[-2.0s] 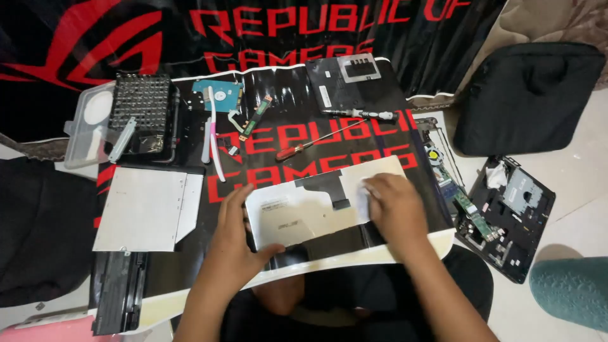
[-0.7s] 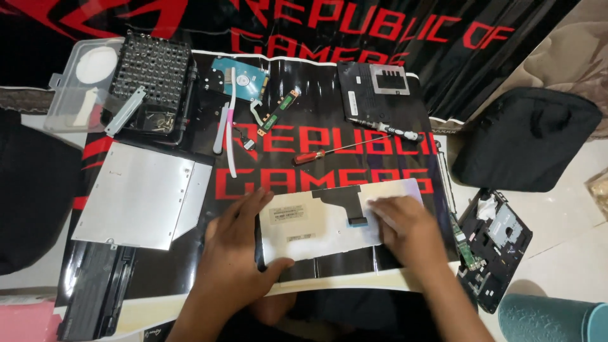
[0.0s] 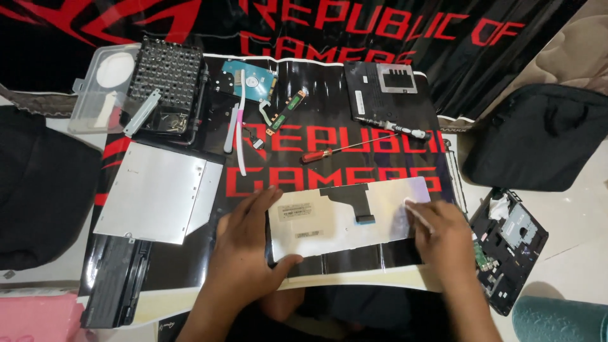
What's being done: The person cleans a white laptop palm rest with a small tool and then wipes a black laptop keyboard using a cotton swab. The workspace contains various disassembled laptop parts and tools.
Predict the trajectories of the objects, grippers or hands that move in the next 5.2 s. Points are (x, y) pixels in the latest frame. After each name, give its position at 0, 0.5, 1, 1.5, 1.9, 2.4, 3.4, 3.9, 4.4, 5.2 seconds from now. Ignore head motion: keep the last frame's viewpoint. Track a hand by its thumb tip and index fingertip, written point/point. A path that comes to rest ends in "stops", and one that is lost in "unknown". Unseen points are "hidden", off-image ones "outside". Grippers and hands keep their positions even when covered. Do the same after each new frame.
small white cotton wad: (411, 208) (394, 230) (393, 228) (388, 226) (377, 228) (376, 232) (366, 220) (358, 210) (359, 228) (352, 227)
left hand: (298, 260)/(277, 194) (296, 261)/(279, 194) (298, 261)/(278, 194) (298, 261)/(277, 192) (298, 261)/(277, 192) (297, 259)/(280, 193) (297, 248)/(283, 198) (353, 246)/(338, 203) (337, 228)/(354, 215) (338, 229)/(351, 221)
right hand: (418, 218)/(408, 204) (418, 250)/(396, 229) (419, 242)/(395, 228) (386, 239)/(388, 222) (391, 244)/(376, 230) (392, 247)/(376, 232) (368, 231)/(366, 221) (364, 215)/(361, 212) (364, 236)/(356, 224) (361, 233)/(352, 223)

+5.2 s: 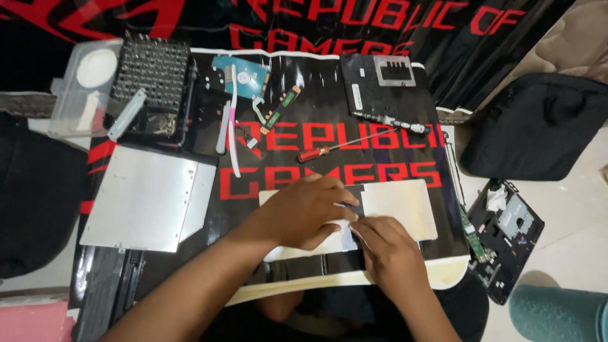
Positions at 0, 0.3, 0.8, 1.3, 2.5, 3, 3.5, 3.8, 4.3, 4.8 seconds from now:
small white cotton wad: (353, 227) (355, 225) (359, 236) (362, 221) (357, 239) (366, 236) (365, 235) (376, 233) (366, 212) (368, 208)
left hand: (339, 229)/(353, 221) (340, 232)/(352, 211) (338, 232)/(353, 214) (340, 229)/(351, 224) (339, 226)/(354, 232) (335, 223)/(353, 234) (337, 224)/(351, 232) (336, 221)/(354, 228) (341, 229)/(353, 212) (340, 231)/(349, 216)
right hand: (363, 233)/(353, 223) (364, 233)/(355, 224) (371, 249)/(360, 238) (371, 228)/(364, 222) (363, 255)/(357, 241) (372, 249)/(365, 237) (371, 255)/(362, 240) (381, 242)/(378, 234) (367, 216)/(368, 214) (365, 209)/(365, 205)

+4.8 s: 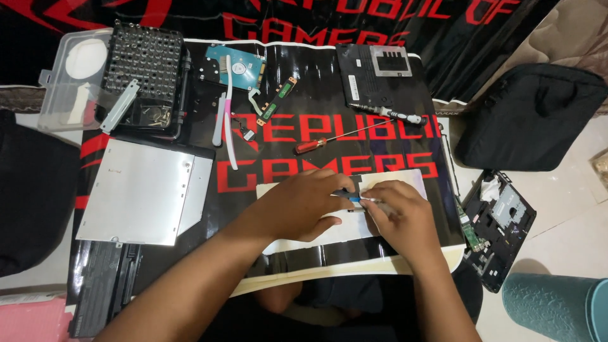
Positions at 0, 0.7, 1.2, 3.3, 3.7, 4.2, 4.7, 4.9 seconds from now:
small white cotton wad: (366, 199) (362, 219) (359, 214) hidden (388, 229) (358, 214) stops
right hand: (362, 201)/(363, 196) (367, 225)/(362, 217) (363, 221)/(361, 213) (513, 314)/(498, 299) (398, 241)/(392, 236) (361, 219)/(358, 213) (365, 221)/(363, 212) (362, 221)/(361, 217)

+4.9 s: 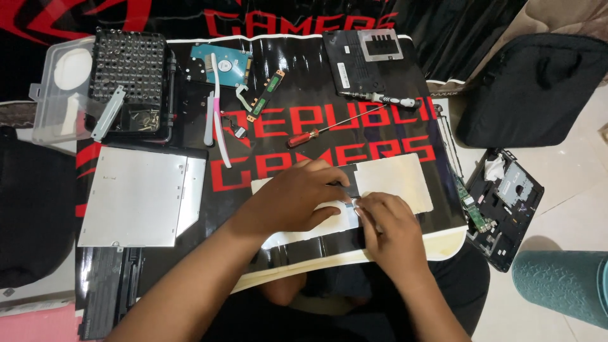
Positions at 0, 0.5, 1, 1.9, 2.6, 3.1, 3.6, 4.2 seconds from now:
small white cotton wad: (356, 204) (353, 204) (352, 203) (354, 210) (358, 210) (356, 209) (375, 214) (354, 204)
right hand: (359, 209)/(357, 205) (359, 214)/(352, 209) (358, 215)/(352, 210) (356, 214)/(352, 209) (359, 213)/(355, 209) (356, 212)/(353, 210) (373, 214)/(372, 207) (357, 210)/(359, 207)

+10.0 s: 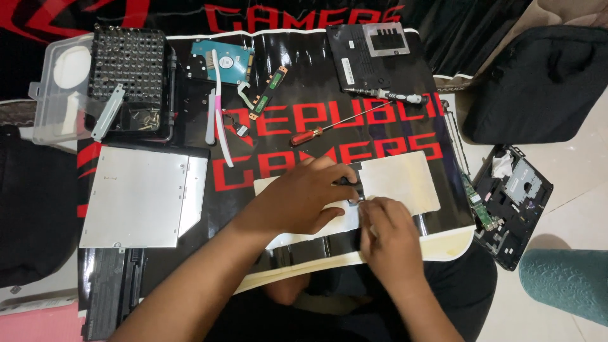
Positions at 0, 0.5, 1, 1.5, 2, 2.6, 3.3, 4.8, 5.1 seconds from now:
small white cotton wad: (368, 199) (366, 199) (355, 200) (366, 198) stops

